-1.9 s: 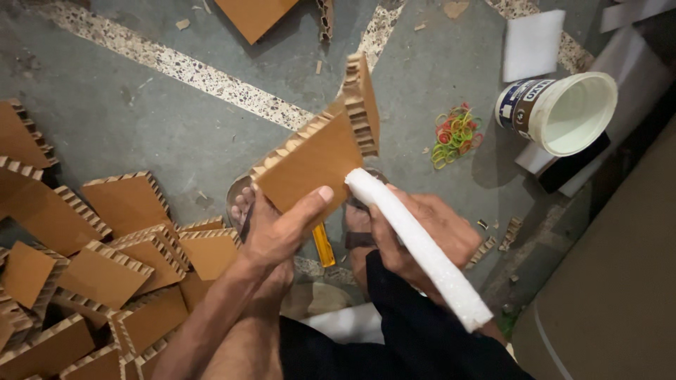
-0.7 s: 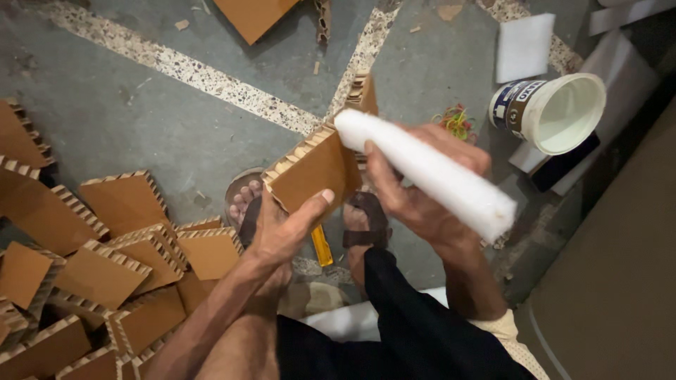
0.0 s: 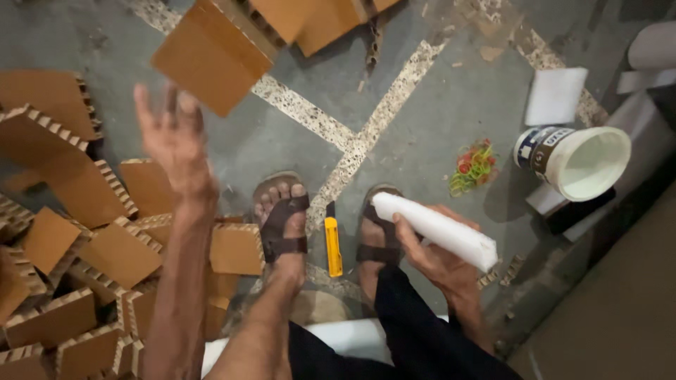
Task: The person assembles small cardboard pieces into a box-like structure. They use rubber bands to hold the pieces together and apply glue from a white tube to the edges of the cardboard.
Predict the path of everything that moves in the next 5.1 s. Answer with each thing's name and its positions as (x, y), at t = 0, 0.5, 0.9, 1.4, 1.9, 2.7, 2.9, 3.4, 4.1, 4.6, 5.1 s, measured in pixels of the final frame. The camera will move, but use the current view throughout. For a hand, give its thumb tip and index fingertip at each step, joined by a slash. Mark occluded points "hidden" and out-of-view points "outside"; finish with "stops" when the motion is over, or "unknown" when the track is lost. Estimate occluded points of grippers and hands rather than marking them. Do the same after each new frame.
white foam strip: (435, 229) (457, 218) (514, 228) (629, 256) (624, 167) (645, 190) (626, 205) (464, 256) (460, 222) (464, 240) (460, 238)
hinged honeycomb cardboard piece: (220, 47) (195, 25) stops
hinged honeycomb cardboard piece: (146, 190) (146, 190) (173, 179) (278, 176) (303, 190) (305, 207) (335, 188) (352, 182) (347, 201) (348, 199) (339, 183)
left hand: (209, 110)/(162, 85) (194, 199)/(119, 177) (152, 204)/(171, 157) (249, 202)/(283, 165) (278, 223)/(275, 186) (283, 212)/(294, 190) (296, 209)/(309, 182) (328, 221)/(342, 193) (333, 235)/(350, 209) (329, 233)/(345, 208) (314, 214)/(326, 191)
right hand: (397, 222)/(410, 217) (419, 210)/(433, 206) (473, 206)/(491, 205) (582, 223)/(614, 230) (597, 160)/(616, 158) (627, 194)/(619, 195) (607, 206)/(596, 212) (422, 227)/(436, 211) (418, 189)/(434, 175) (417, 207)/(428, 193) (420, 236)/(432, 218)

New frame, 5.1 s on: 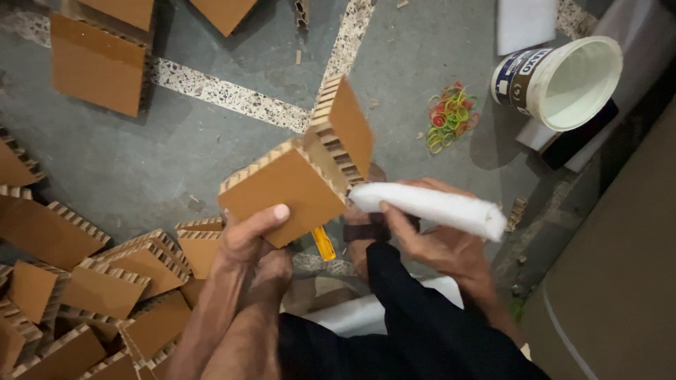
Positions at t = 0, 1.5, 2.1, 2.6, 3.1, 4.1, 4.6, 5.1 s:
white foam strip: (427, 206) (390, 207) (404, 184) (451, 199) (609, 128) (596, 79) (590, 80) (600, 82)
hinged honeycomb cardboard piece: (306, 172) (303, 170) (300, 167) (323, 115) outside stops
hinged honeycomb cardboard piece: (200, 248) (200, 248) (200, 248) (200, 248) (200, 248) (196, 235) (195, 218) (195, 218)
hinged honeycomb cardboard piece: (150, 264) (150, 264) (150, 264) (150, 264) (136, 258) (99, 244) (116, 200) (126, 178)
left hand: (279, 212)/(288, 184) (317, 200)/(301, 183) (310, 197)/(300, 178) (323, 136)/(321, 113) (242, 211)/(195, 193) (223, 222)/(159, 196) (140, 229)/(81, 217) (122, 263)/(107, 256)
right hand: (387, 213)/(394, 191) (340, 176)/(345, 157) (347, 161)/(357, 146) (400, 192)/(404, 185) (557, 117)/(587, 114) (568, 84)/(593, 63) (569, 89)/(592, 70) (581, 92)/(600, 74)

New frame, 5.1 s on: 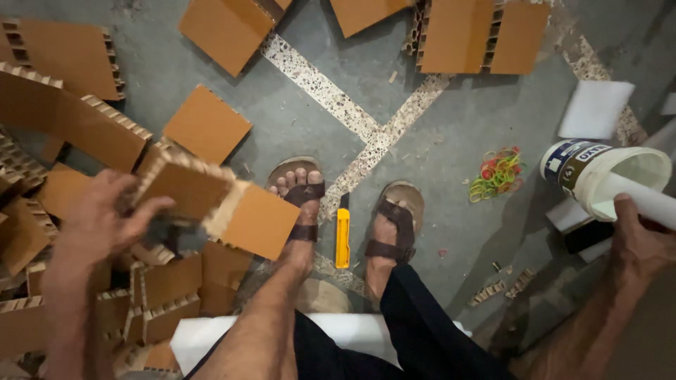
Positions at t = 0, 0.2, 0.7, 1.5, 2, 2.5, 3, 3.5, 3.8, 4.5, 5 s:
white foam strip: (640, 198) (643, 205) (659, 202) outside (622, 248) (469, 251) (493, 229) (504, 289) (467, 271) (461, 229) (499, 226)
hinged honeycomb cardboard piece: (190, 190) (165, 183) (224, 169) (354, 143) (397, 150) (411, 171) (397, 188) (401, 161) (410, 159) (396, 170) (405, 176)
left hand: (161, 208)/(148, 196) (130, 170)/(143, 182) (287, 248)/(284, 251) (267, 167)/(283, 149) (319, 192)/(314, 193) (347, 199)/(358, 179) (347, 213)/(356, 204) (345, 185)/(356, 169) (365, 186)/(362, 171) (369, 195)/(364, 180) (372, 199)/(375, 184)
right hand: (621, 201)/(642, 191) (623, 206)/(643, 199) (623, 197)/(638, 195) (675, 220)/outside (604, 249)/(606, 232) (428, 217)/(450, 200) (447, 190)/(464, 174) (446, 241)/(462, 228) (429, 219)/(443, 211) (422, 188)/(434, 177) (443, 186)/(459, 175)

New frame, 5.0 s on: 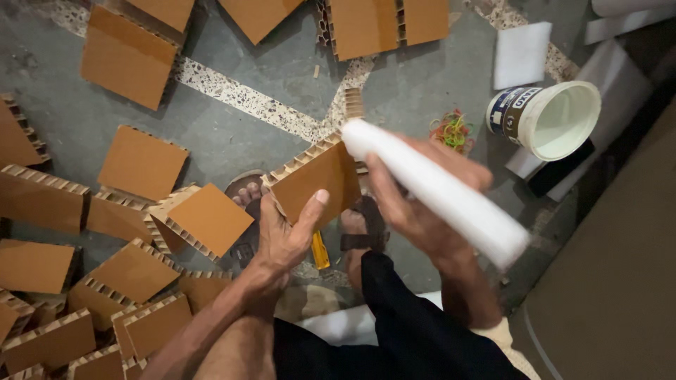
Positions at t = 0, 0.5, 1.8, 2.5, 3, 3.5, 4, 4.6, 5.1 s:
white foam strip: (435, 191) (440, 228) (622, 114) (616, 141) (632, 143) (564, 173) (431, 218) (408, 203) (408, 196)
hinged honeycomb cardboard piece: (319, 169) (331, 159) (347, 117) stops
hinged honeycomb cardboard piece: (203, 221) (203, 221) (173, 240) (268, 159) (322, 171) (309, 159) (303, 176) (309, 183) (306, 184)
left hand: (319, 193)/(322, 175) (322, 177)/(322, 158) (186, 260)/(152, 216) (193, 226)/(243, 193) (268, 197)/(273, 188) (249, 199)/(266, 164) (289, 208)/(284, 151) (306, 217)/(315, 186) (302, 218)/(311, 192)
right hand: (373, 165)/(384, 150) (392, 218)/(398, 206) (598, 125)/(614, 121) (604, 145)/(602, 148) (636, 154)/(629, 156) (532, 192)/(554, 182) (380, 207)/(403, 197) (367, 179)/(373, 160) (364, 181)/(370, 166)

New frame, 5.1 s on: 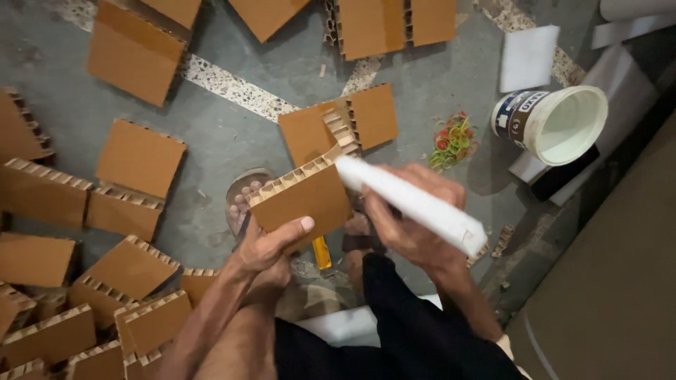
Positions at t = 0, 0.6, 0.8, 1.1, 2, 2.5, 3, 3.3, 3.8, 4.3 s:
white foam strip: (412, 203) (428, 190) (426, 226) (444, 239) (418, 232) (417, 242) (404, 237) (395, 212) (421, 251) (413, 236)
hinged honeycomb cardboard piece: (309, 188) (306, 191) (302, 183) (291, 175) (292, 176) (299, 171) (312, 179) (310, 184) (314, 176) (308, 169)
left hand: (304, 222)/(314, 196) (298, 223)/(313, 194) (288, 217)/(303, 185) (270, 198)/(287, 169) (269, 198)/(283, 171) (295, 201)/(304, 183) (312, 208)/(315, 185) (317, 211)/(320, 185) (313, 205)/(321, 187) (309, 208)/(314, 185)
right hand: (369, 187)/(375, 173) (379, 174)/(390, 158) (380, 197)/(387, 188) (395, 218)/(403, 205) (371, 211)/(378, 197) (365, 218)/(373, 205) (360, 202)/(366, 182) (353, 178)/(360, 154) (375, 225)/(383, 214) (375, 214)/(383, 204)

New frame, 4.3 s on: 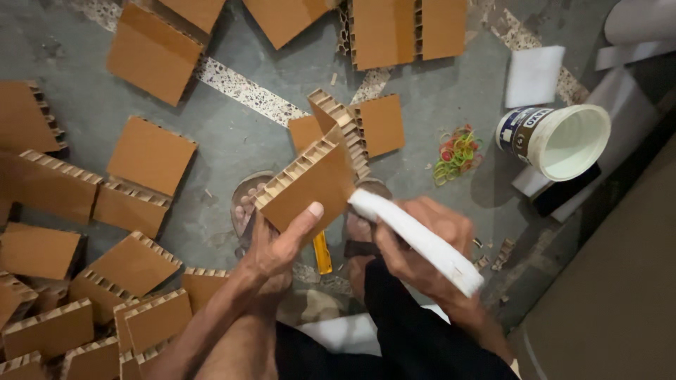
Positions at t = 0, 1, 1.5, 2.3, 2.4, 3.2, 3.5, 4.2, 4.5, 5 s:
white foam strip: (418, 240) (405, 241) (447, 271) (492, 204) (500, 192) (516, 192) stops
hinged honeycomb cardboard piece: (315, 171) (315, 167) (307, 168) (298, 174) (297, 176) (356, 214) (350, 189) (365, 220) (352, 209) (351, 204)
left hand: (314, 209)/(320, 187) (317, 203)/(323, 184) (305, 199)/(315, 185) (289, 204)/(295, 188) (288, 207)/(293, 190) (311, 244)/(317, 222) (326, 215)/(320, 186) (342, 224)/(357, 183) (330, 220)/(350, 186) (326, 211)/(348, 187)
right hand: (381, 217)/(389, 207) (382, 211)/(391, 183) (428, 236)/(424, 213) (491, 219)/(493, 218) (497, 205)/(498, 204) (437, 194)/(400, 147) (396, 213)/(406, 189) (375, 230)/(378, 205) (363, 216)/(367, 189) (363, 217)/(369, 184)

